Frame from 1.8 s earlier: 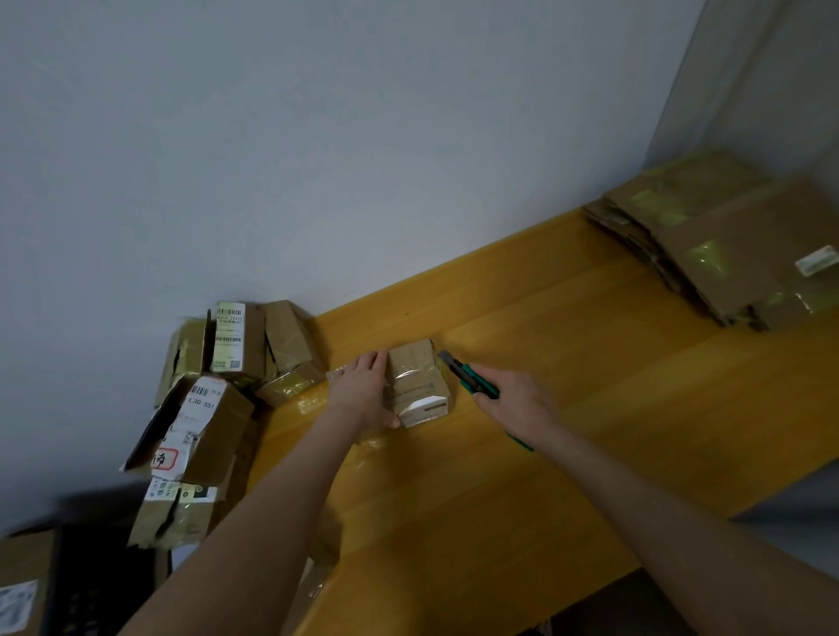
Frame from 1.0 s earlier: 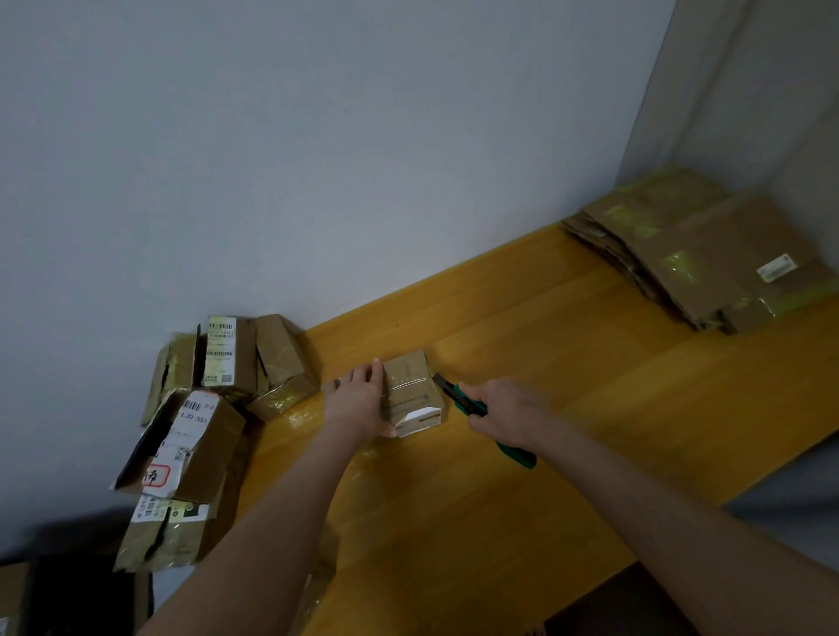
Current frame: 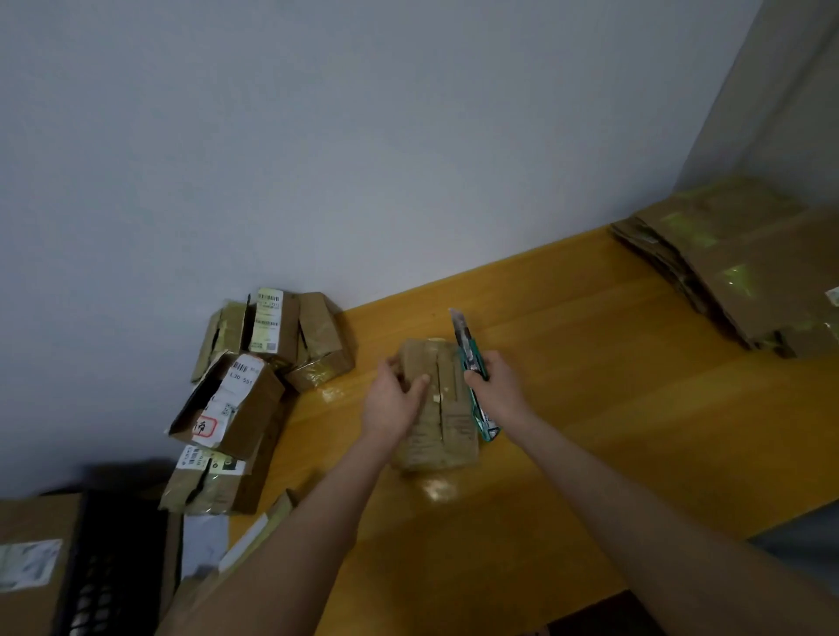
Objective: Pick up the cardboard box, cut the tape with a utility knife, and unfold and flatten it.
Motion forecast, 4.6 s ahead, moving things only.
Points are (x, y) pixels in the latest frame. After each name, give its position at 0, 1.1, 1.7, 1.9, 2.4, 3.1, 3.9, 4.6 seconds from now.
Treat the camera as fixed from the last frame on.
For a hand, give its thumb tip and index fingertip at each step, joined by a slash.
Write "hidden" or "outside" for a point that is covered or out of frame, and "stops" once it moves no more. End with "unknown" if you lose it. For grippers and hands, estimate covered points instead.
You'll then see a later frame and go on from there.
small HYNA cardboard box: (437, 404) (438, 405) (427, 396) (426, 376) (414, 379) (417, 378) (414, 381) (430, 418)
green utility knife: (475, 375) (474, 404) (477, 447) (482, 416) (488, 383) (504, 400) (498, 416) (530, 415)
left hand: (426, 373)/(393, 357) (420, 353)/(409, 347) (377, 357)/(379, 359) (363, 356)/(361, 360) (409, 386)/(389, 331) (432, 403)/(429, 334) (436, 408)/(429, 335) (448, 387)/(394, 356)
right hand: (468, 366)/(469, 361) (464, 399)/(460, 375) (472, 444)/(467, 422) (471, 418)/(469, 387) (483, 372)/(486, 374) (487, 392)/(487, 370) (484, 409)/(489, 382) (517, 407)/(535, 386)

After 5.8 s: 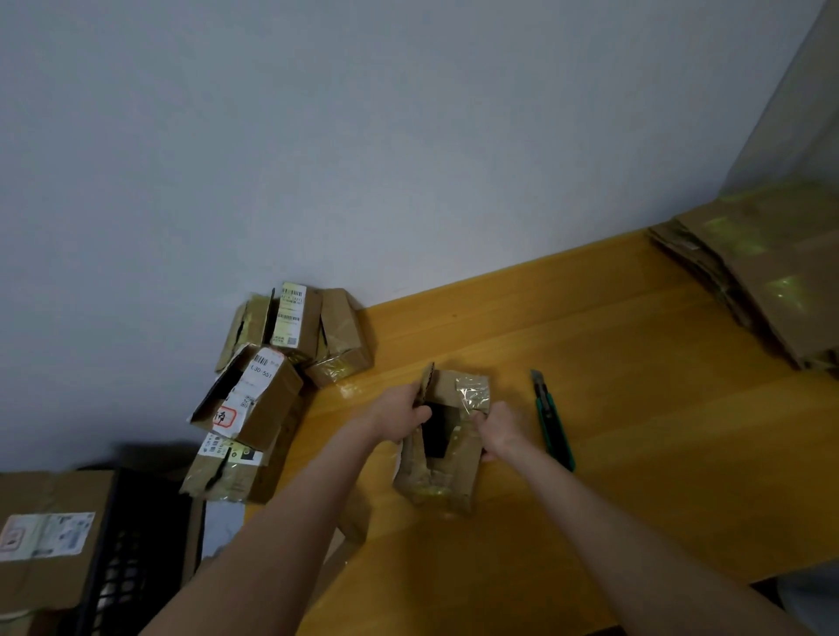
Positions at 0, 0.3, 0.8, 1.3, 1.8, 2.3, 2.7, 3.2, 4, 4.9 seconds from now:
small HYNA cardboard box: (443, 439) (444, 414) (470, 345) (460, 338) (459, 346) (448, 382) (446, 348) (435, 341) (439, 357) (466, 351)
left hand: (425, 407)/(424, 402) (402, 393)/(416, 397) (442, 318)/(445, 342) (418, 304)/(421, 334) (423, 305)/(413, 339) (444, 318)/(428, 336) (398, 309)/(382, 281) (397, 352)/(361, 344) (393, 352)/(384, 319) (407, 366)/(396, 376)
right hand: (472, 410)/(477, 427) (486, 401)/(483, 412) (503, 317)/(535, 278) (513, 324)/(496, 313) (500, 314)/(577, 259) (484, 336)/(488, 305) (499, 321)/(496, 336) (502, 336)/(503, 354) (527, 352)/(518, 342) (522, 322)/(511, 343)

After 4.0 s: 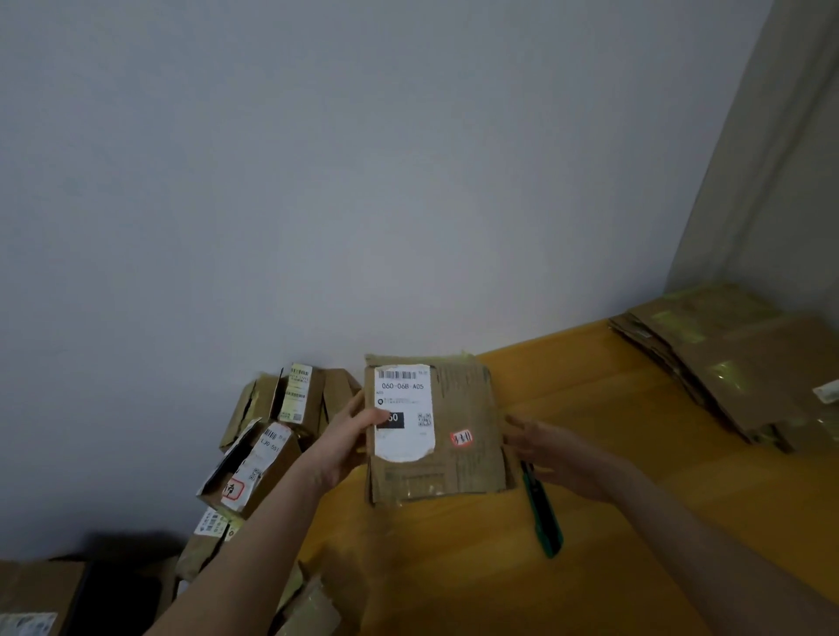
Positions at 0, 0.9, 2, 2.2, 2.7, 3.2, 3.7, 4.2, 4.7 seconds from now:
small HYNA cardboard box: (435, 429) (460, 421) (460, 417) (471, 413) (453, 422) (446, 427) (441, 495) (465, 514) (464, 517)
left hand: (397, 423)/(387, 395) (408, 436)/(399, 444) (415, 405)/(400, 395) (403, 378)/(407, 407) (371, 389)/(380, 396) (357, 392)/(390, 392) (387, 504)/(375, 488) (455, 507)/(438, 465) (455, 524)/(445, 489)
right hand: (511, 423)/(503, 416) (505, 397)/(497, 417) (501, 386)/(509, 403) (520, 392)/(526, 396) (523, 416)/(516, 423) (488, 450)/(505, 460) (488, 491)/(505, 457) (459, 505)/(470, 461) (459, 514)/(464, 474)

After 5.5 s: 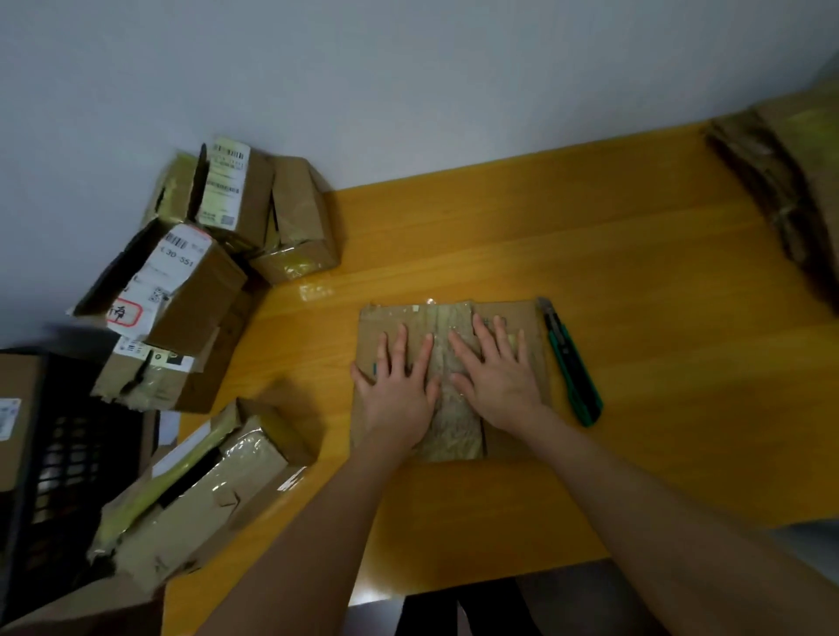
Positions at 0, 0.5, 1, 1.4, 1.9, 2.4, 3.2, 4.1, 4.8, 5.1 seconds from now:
small HYNA cardboard box: (450, 380) (447, 436) (740, 317) outside outside outside stops
oblong taped cardboard box: (203, 492) (203, 492) (203, 492) (203, 492) (203, 492) (203, 492) (203, 492) (308, 385) (429, 301) (443, 319)
left hand: (439, 372)/(427, 331) (389, 376)/(350, 356) (473, 262)/(440, 234) (757, 195)/(719, 143) outside (692, 223)/(669, 159) (317, 348)/(275, 290) (372, 391)/(343, 304) (417, 264)/(387, 258) (449, 289)/(422, 270)
right hand: (447, 370)/(453, 325) (478, 413)/(566, 364) (609, 295)/(721, 235) outside outside (758, 177)/(760, 121) (343, 337)/(349, 293) (400, 381)/(433, 357) (475, 290)/(467, 303) (457, 305)/(486, 300)

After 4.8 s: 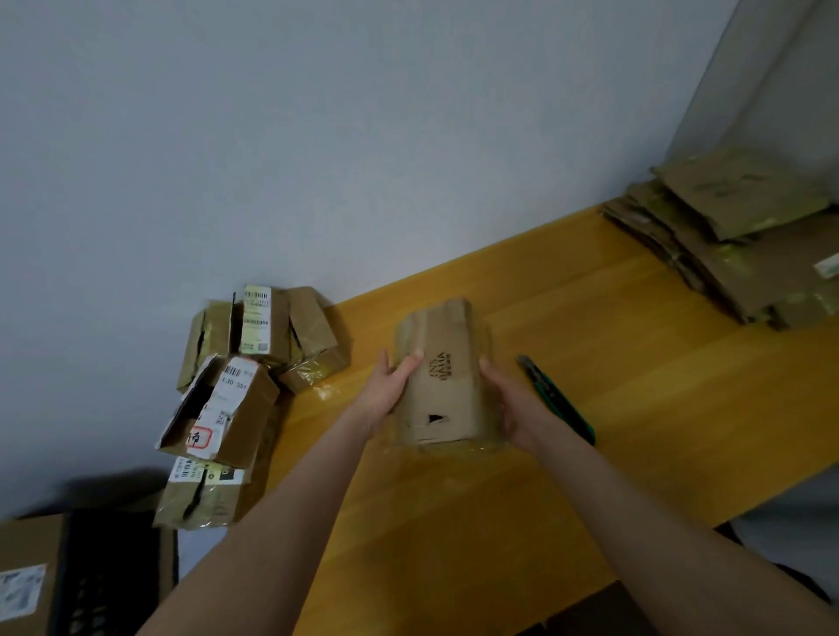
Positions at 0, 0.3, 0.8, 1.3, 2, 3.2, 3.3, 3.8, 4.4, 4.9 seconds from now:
green utility knife: (557, 401) (557, 401) (557, 404) (503, 416) (483, 408) (473, 410) (459, 411) (441, 364) (462, 384) (470, 366)
oblong taped cardboard box: (443, 375) (452, 387) (436, 396) (419, 392) (390, 403) (404, 409) (406, 412) (402, 391) (420, 410) (410, 403)
left hand: (425, 350)/(396, 350) (452, 364)/(425, 354) (469, 414)/(418, 355) (436, 413)/(399, 352) (400, 437)/(376, 360) (415, 411)/(369, 369) (412, 413)/(374, 377) (384, 359)/(339, 325) (406, 381)/(381, 350) (391, 387)/(369, 367)
right hand: (471, 360)/(466, 372) (460, 375)/(480, 367) (524, 394)/(535, 366) (501, 418)/(510, 406) (476, 398)/(468, 373) (458, 416)/(465, 399) (441, 411)/(452, 399) (428, 374)/(428, 339) (447, 391)/(447, 364) (454, 370)/(456, 340)

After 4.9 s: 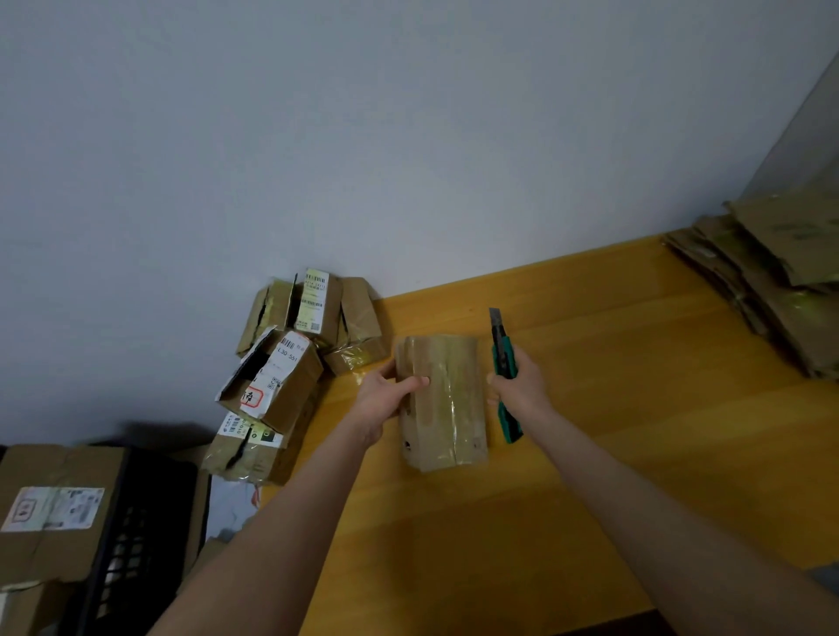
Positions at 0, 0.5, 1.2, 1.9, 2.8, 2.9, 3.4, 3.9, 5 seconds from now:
green utility knife: (506, 374) (494, 381) (498, 403) (519, 390) (510, 403) (517, 415) (522, 435) (534, 454) (515, 404)
oblong taped cardboard box: (443, 400) (446, 388) (453, 382) (429, 347) (429, 399) (430, 399) (429, 399) (430, 397) (440, 433)
left hand: (428, 381)/(410, 360) (428, 364)/(411, 344) (445, 355)/(432, 337) (413, 337)/(365, 321) (448, 439)/(444, 357) (447, 439)/(445, 358) (448, 440)/(446, 358) (449, 438)/(446, 357) (452, 446)/(396, 387)
right hand: (491, 375)/(496, 347) (485, 380)/(485, 333) (485, 385)/(474, 352) (511, 382)/(509, 386) (504, 397)/(508, 393) (512, 410)/(515, 403) (519, 436)/(520, 405) (530, 457)/(522, 421) (449, 424)/(463, 436)

